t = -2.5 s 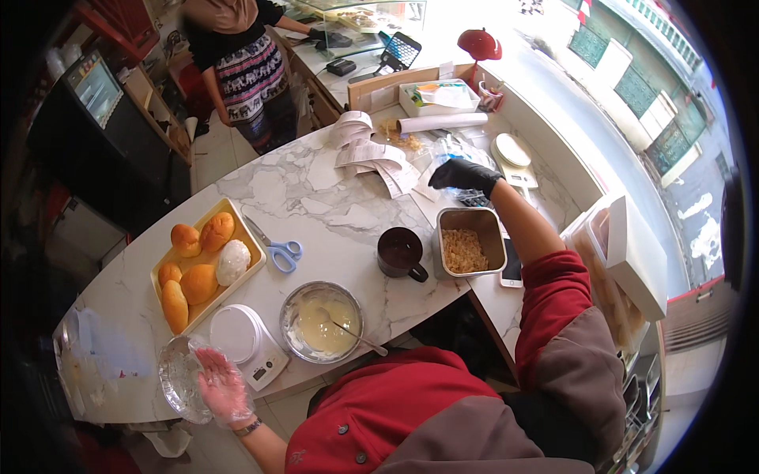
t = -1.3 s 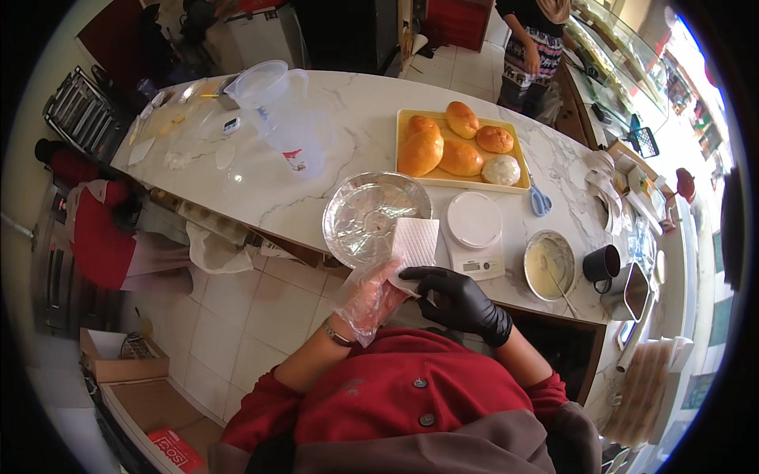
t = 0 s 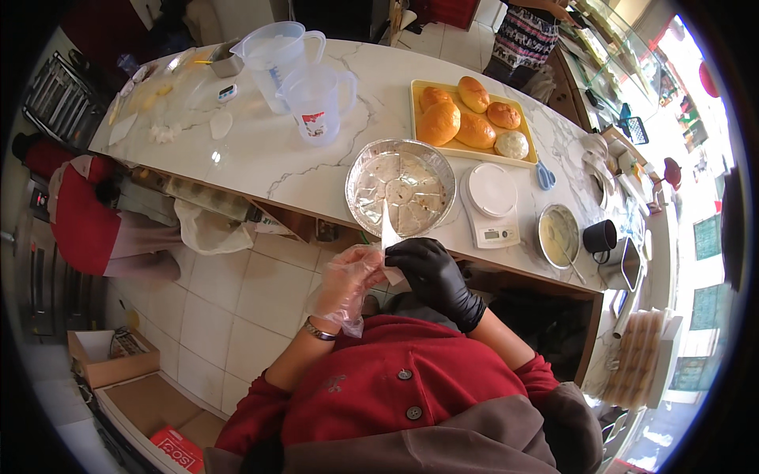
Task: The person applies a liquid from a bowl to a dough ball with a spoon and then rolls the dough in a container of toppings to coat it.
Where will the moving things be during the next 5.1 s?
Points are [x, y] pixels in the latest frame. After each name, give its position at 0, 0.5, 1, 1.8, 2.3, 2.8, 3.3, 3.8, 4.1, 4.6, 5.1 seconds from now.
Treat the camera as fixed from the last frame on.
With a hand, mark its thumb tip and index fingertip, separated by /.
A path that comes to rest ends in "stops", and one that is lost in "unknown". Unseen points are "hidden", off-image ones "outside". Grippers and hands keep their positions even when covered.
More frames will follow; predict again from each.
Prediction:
white paper towel: [389, 237] [380, 235] [367, 216] [421, 191] [415, 233] [434, 275] [355, 236] [420, 293] [450, 214] [401, 175] [380, 218]
left hand: [372, 254]/[378, 250] [381, 254]/[383, 247] [362, 223]/[367, 219] [364, 251]/[344, 228] [367, 221]/[369, 206] [363, 230]/[374, 215] [416, 283]/[421, 274] [403, 257]/[416, 242] [356, 217]/[346, 196] [352, 198]/[352, 168] [350, 186]/[348, 172]
right hand: [405, 270]/[394, 261] [390, 254]/[393, 247] [391, 251]/[392, 242] [479, 190]/[472, 190] [455, 193]/[463, 178] [453, 220]/[445, 225] [421, 253]/[419, 205] [443, 259]/[426, 219] [468, 183]/[473, 172] [403, 165]/[390, 145] [388, 213]/[372, 208]

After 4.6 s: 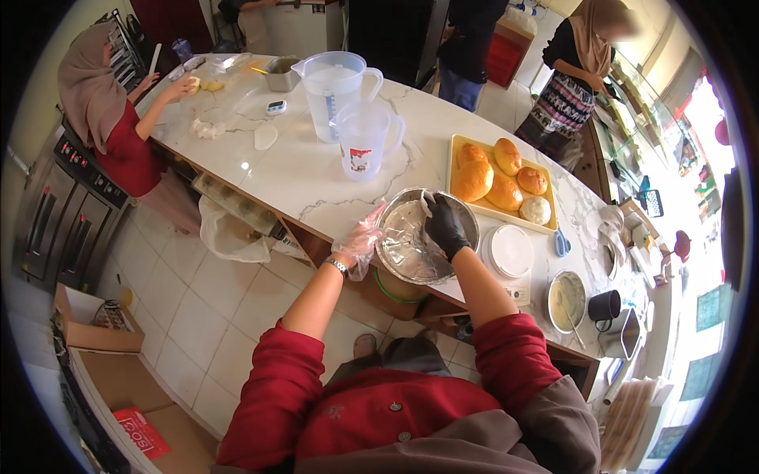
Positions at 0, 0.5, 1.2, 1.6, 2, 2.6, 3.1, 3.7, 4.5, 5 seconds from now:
round aluminium foil pan: [421, 237] [427, 233] [427, 247] [431, 255] [432, 252] [431, 259] [431, 263] [418, 272] [418, 267] [417, 266]
white paper towel: [429, 223] [404, 260] [413, 276] [395, 283] [402, 232] [401, 253] [446, 273] [424, 245] [443, 264] [439, 266]
left hand: [380, 236]/[385, 208] [381, 224]/[381, 211] [383, 218]/[384, 207] [388, 227]/[390, 213] [390, 222]/[391, 208] [398, 221]/[405, 207] [396, 225]/[399, 210] [399, 227]/[399, 222] [387, 232]/[389, 218] [384, 228]/[386, 217]
right hand: [433, 214]/[424, 193] [412, 257]/[397, 250] [423, 274]/[409, 270] [395, 287]/[392, 280] [402, 239]/[404, 222] [400, 257]/[390, 242] [446, 286]/[439, 270] [410, 257]/[405, 242] [442, 246]/[437, 244] [442, 257]/[430, 250]

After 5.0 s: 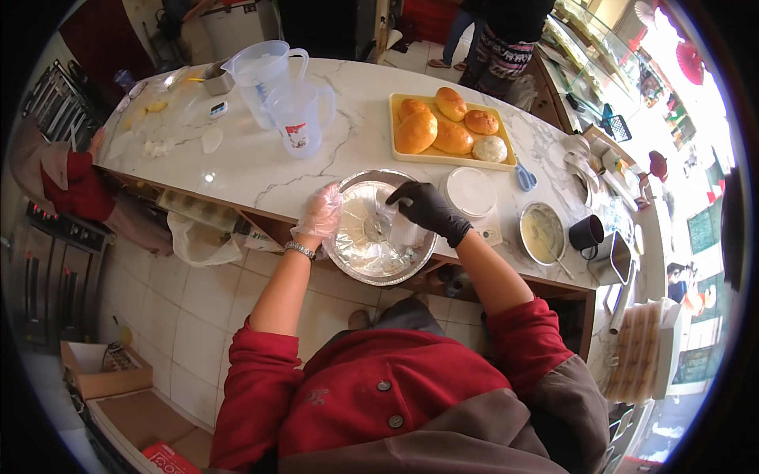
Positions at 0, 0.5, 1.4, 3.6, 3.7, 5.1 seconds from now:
round aluminium foil pan: [379, 228] [381, 230] [385, 231] [381, 224] [383, 225] [553, 364]
white paper towel: [401, 223] [390, 242] [383, 191] [370, 247] [383, 246] [530, 375]
left hand: [339, 198]/[340, 187] [347, 200]/[345, 185] [352, 201]/[351, 189] [324, 227]/[328, 212] [331, 226]/[332, 211] [503, 391]/[501, 356]
right hand: [401, 213]/[388, 208] [400, 234]/[388, 240] [369, 215]/[362, 212] [381, 272]/[366, 274] [391, 272]/[376, 274] [528, 390]/[521, 390]

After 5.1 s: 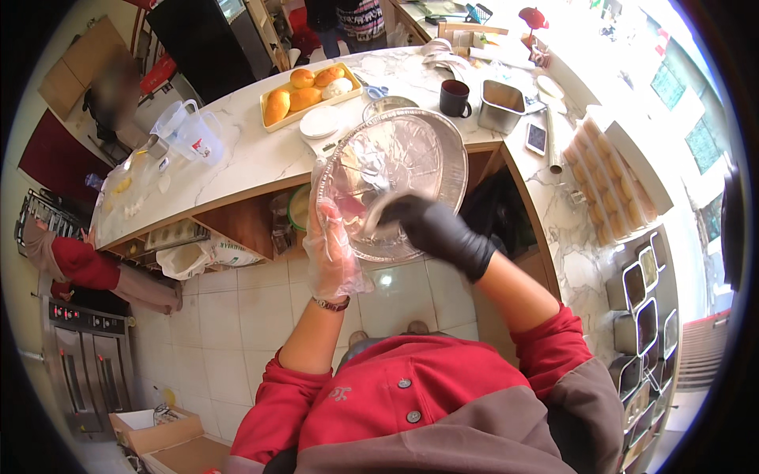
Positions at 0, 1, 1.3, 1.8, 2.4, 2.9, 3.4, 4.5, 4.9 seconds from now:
round aluminium foil pan: [391, 182] [297, 207] [299, 219] [348, 252] [461, 206] [487, 222] [482, 233] stops
white paper towel: [385, 207] [395, 166] [372, 222] [349, 293] [426, 240] [487, 246] hidden hidden hidden
left hand: [324, 213]/[325, 194] [246, 230]/[245, 200] [246, 223]/[262, 198] [316, 246]/[320, 225] [429, 203]/[428, 187] [476, 236]/[471, 223] [471, 246]/[472, 228] stops
right hand: [405, 228]/[385, 226] [370, 197]/[362, 188] [370, 237]/[361, 233] [343, 286]/[336, 280] [429, 250]/[423, 238] [491, 251]/[486, 247] [482, 241]/[480, 238] stops

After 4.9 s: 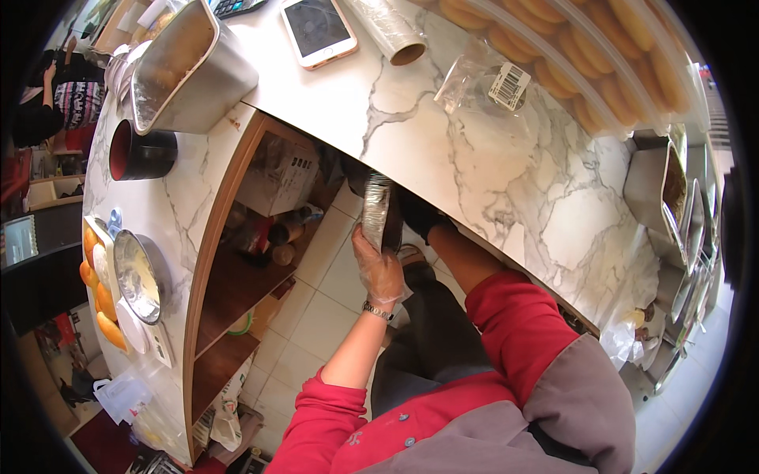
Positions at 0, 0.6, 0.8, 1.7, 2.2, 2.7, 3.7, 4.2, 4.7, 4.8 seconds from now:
round aluminium foil pan: [377, 211] [382, 219] [369, 214] [365, 218] [350, 244] [299, 280] [278, 337] [254, 374] [215, 353] [233, 321]
white paper towel: hidden hidden hidden hidden [419, 206] [334, 279] [264, 323] [310, 388] [291, 386] [290, 382]
left hand: [381, 250]/[364, 224] [378, 254]/[363, 226] [370, 252]/[354, 224] [366, 260]/[349, 229] [335, 293]/[316, 279] [299, 348]/[293, 328] [289, 386]/[287, 373] [216, 409]/[211, 381] [233, 395]/[222, 379] [261, 381]/[253, 371]
right hand: [388, 200]/[386, 187] [396, 209]/[390, 204] [389, 228]/[384, 221] [391, 205]/[386, 195] [418, 218]/[413, 207] [344, 268]/[324, 263] [273, 329]/[243, 329] [341, 393]/[303, 392] [317, 384]/[287, 388] [309, 396]/[278, 399]

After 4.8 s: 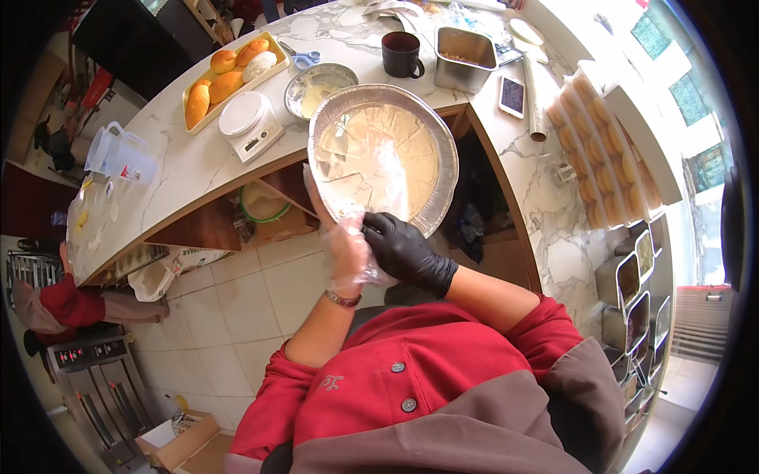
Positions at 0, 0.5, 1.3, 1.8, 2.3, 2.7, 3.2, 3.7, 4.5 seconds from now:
round aluminium foil pan: [383, 162] [348, 168] [358, 182] [387, 170] [370, 154] [350, 155] [345, 188] [358, 201] [300, 204]
white paper towel: [377, 223] [389, 207] [374, 213] [408, 228] [440, 203] [497, 196] [483, 245] hidden hidden
left hand: [343, 213]/[340, 206] [298, 191]/[305, 180] [286, 188]/[287, 167] [326, 193]/[326, 165] [314, 192]/[305, 166] [290, 193]/[285, 178] [308, 224]/[317, 212] [314, 245]/[324, 238] [255, 237]/[259, 235]
right hand: [378, 243]/[358, 226] [401, 227]/[382, 212] [377, 239]/[370, 233] [418, 234]/[407, 233] [448, 212]/[437, 208] [503, 190]/[500, 180] [488, 236]/[485, 230] [450, 219]/[439, 218] [350, 189]/[345, 178]

